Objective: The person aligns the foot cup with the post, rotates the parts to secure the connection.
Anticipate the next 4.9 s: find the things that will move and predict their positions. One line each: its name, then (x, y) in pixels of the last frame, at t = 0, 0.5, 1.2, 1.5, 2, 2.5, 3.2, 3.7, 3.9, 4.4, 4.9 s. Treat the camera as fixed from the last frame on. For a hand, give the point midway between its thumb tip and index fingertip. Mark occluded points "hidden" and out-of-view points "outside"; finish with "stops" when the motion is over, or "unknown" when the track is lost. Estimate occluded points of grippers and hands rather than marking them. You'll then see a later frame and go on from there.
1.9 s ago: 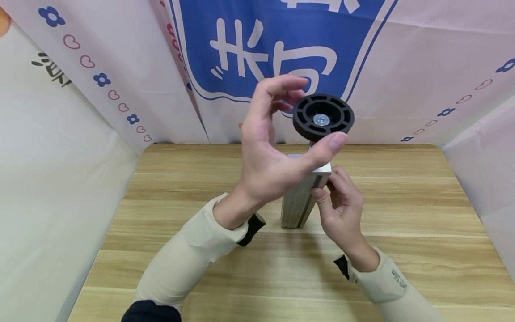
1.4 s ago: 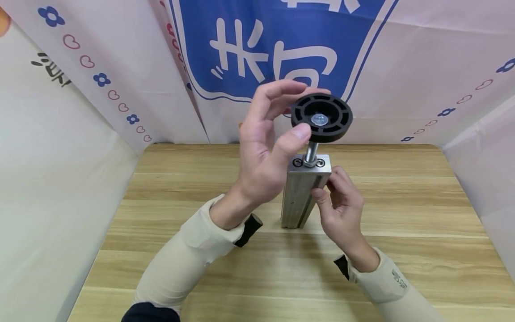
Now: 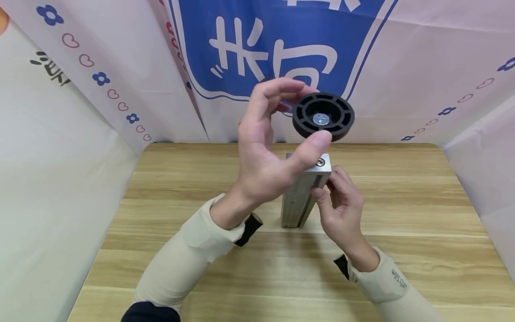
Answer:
left hand: (304, 112) (297, 103) (312, 111) (312, 111) (302, 108) (294, 103) (311, 115) (300, 110) (299, 106) (286, 102) (303, 109)

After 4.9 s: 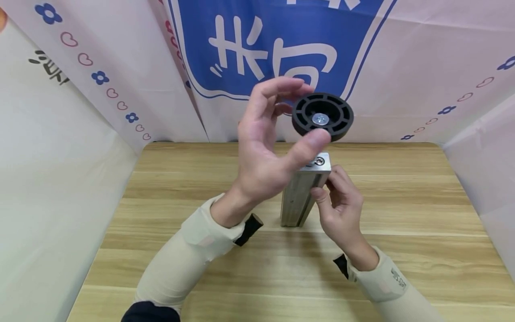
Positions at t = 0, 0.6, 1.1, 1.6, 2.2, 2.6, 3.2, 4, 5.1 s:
left hand: (302, 108) (299, 111) (296, 108) (312, 118) (302, 113) (295, 106) (305, 113) (293, 107) (305, 109)

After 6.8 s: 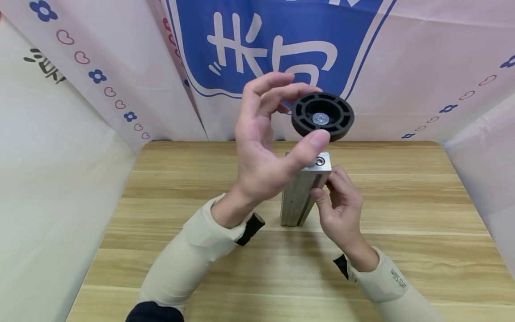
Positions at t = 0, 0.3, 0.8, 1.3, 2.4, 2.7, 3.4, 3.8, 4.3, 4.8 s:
left hand: (300, 108) (294, 105) (292, 104) (305, 112) (294, 109) (289, 115) (281, 127) (282, 138) (281, 157) (285, 164)

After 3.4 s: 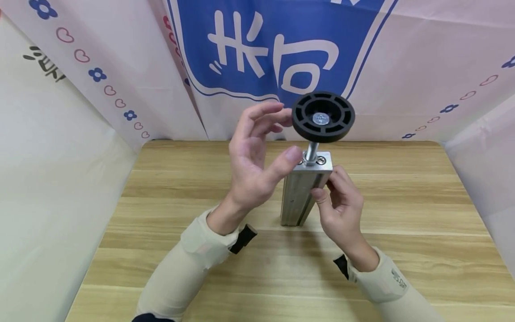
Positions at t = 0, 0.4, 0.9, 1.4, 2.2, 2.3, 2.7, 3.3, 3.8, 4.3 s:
left hand: (282, 125) (283, 137) (283, 156) (286, 163) (292, 168) stops
right hand: (304, 178) (304, 178) (304, 178) (303, 177) (304, 176) (304, 176) (303, 178) (304, 182) (299, 191) (291, 199)

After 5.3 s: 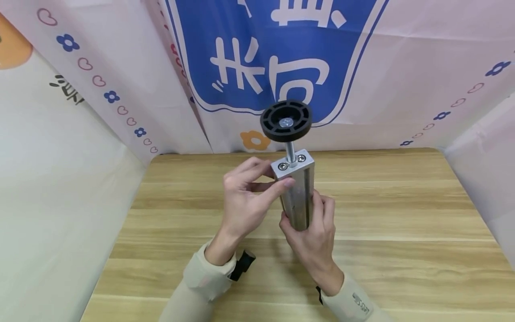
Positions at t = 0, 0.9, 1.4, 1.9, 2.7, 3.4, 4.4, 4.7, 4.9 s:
black foot cup with threaded stem: (286, 125) (256, 124) (233, 127) (209, 135) (192, 153) (187, 167) (193, 189) (194, 195) (195, 197)
silver aluminum profile post: (297, 196) (294, 195) (291, 194) (285, 195) (285, 200) (287, 204) (293, 208) stops
left hand: (280, 174) (267, 173) (258, 173) (245, 175) (232, 180) (228, 187) (231, 199) (230, 202) (230, 203)

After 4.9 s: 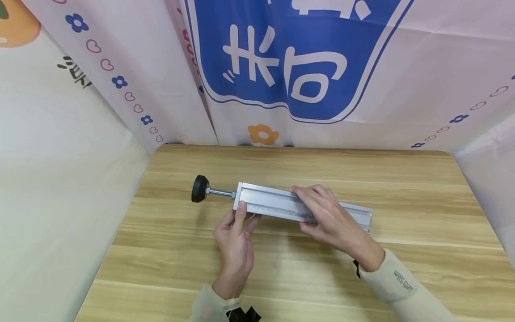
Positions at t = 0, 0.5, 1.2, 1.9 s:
black foot cup with threaded stem: (202, 190) (205, 195) (207, 200) (210, 203)

